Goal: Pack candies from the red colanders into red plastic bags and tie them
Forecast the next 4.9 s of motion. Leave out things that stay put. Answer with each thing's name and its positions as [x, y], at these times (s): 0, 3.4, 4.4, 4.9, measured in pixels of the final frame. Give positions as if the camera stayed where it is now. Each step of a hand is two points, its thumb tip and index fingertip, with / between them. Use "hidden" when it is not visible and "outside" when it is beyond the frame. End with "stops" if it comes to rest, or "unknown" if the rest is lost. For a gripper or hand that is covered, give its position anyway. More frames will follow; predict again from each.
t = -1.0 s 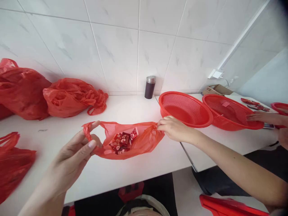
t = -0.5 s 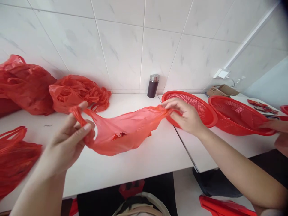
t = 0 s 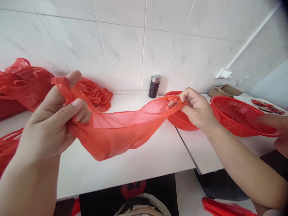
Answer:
red plastic candy bag: [119, 132] [95, 156] [124, 133] [123, 139]
right hand: [174, 108]/[179, 107] [87, 103]/[84, 103] [124, 113]/[117, 107] [144, 116]/[145, 121]

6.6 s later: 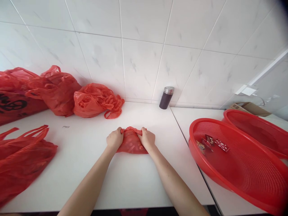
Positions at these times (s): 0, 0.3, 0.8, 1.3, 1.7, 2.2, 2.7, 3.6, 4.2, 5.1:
red plastic candy bag: [131, 142] [131, 140] [131, 143] [128, 152] [133, 149] [119, 141] [30, 174] [36, 169] stops
red plastic candy bag: hidden hidden hidden hidden hidden hidden hidden [137, 138] [142, 143] [138, 151]
round bundle of red plastic bags: [96, 101] [96, 101] [96, 101] [96, 101] [96, 101] [96, 101] [96, 101] [96, 101] [96, 101] [133, 101]
left hand: [122, 130]/[122, 133] [123, 129]/[123, 132] [126, 129]/[128, 133] [114, 136]/[115, 143] [107, 140]/[107, 142] [113, 141]/[111, 142] [70, 137]/[65, 133] [134, 152]/[136, 158] [111, 147]/[112, 136] [128, 105]/[124, 104]
right hand: [139, 133]/[141, 134] [138, 132]/[141, 134] [138, 134]/[141, 134] [143, 132]/[147, 138] [152, 127]/[153, 133] [158, 127]/[159, 127] [149, 129]/[151, 129] [144, 133]/[143, 131] [161, 129]/[160, 128] [155, 129]/[155, 128]

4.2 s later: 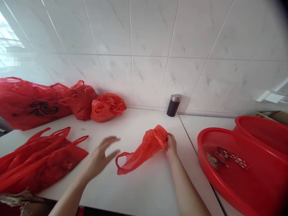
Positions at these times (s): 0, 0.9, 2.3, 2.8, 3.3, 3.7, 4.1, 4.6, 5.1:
red plastic candy bag: [146, 149] [142, 156] [141, 150] [141, 153] [139, 157] [139, 159] [131, 157] [128, 177] [135, 161]
round bundle of red plastic bags: [107, 107] [140, 107] [149, 112] stops
red bag stuffed with crumpled bags: [82, 101] [82, 101] hidden [114, 103] [121, 102] stops
left hand: [117, 149]/[119, 138] [135, 111]/[132, 110] unknown
right hand: [166, 135]/[165, 134] [160, 135]/[160, 135] [151, 137]/[147, 135] [151, 137]/[148, 136] [152, 137]/[149, 136] [155, 135]/[151, 135] [168, 140]/[167, 138] [144, 165]/[143, 161] [151, 175]/[148, 156]

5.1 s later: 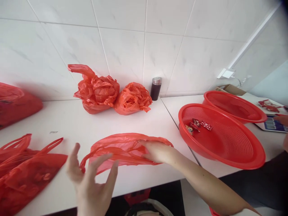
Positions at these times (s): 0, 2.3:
handful of red wrapped candies: [197, 126] [176, 119]
right hand: [144, 157]/[138, 142] [177, 125]/[178, 117]

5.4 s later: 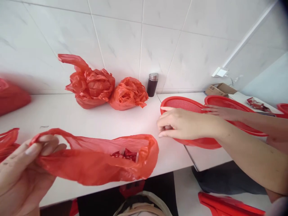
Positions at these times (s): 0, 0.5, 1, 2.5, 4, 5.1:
red plastic candy bag: hidden [94, 166] [96, 139] [119, 135] [126, 146] [129, 137]
right hand: [159, 137]/[169, 139] [120, 144]/[123, 146] [142, 97]/[132, 99] [123, 112]/[116, 112] [131, 125]/[131, 127] [143, 117]/[143, 121]

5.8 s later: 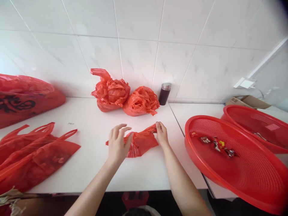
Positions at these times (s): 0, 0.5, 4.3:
left hand: [126, 134]/[124, 128] [137, 138]/[138, 137] unknown
right hand: [157, 122]/[157, 129] [148, 130]/[149, 124] [40, 203]/[13, 208]

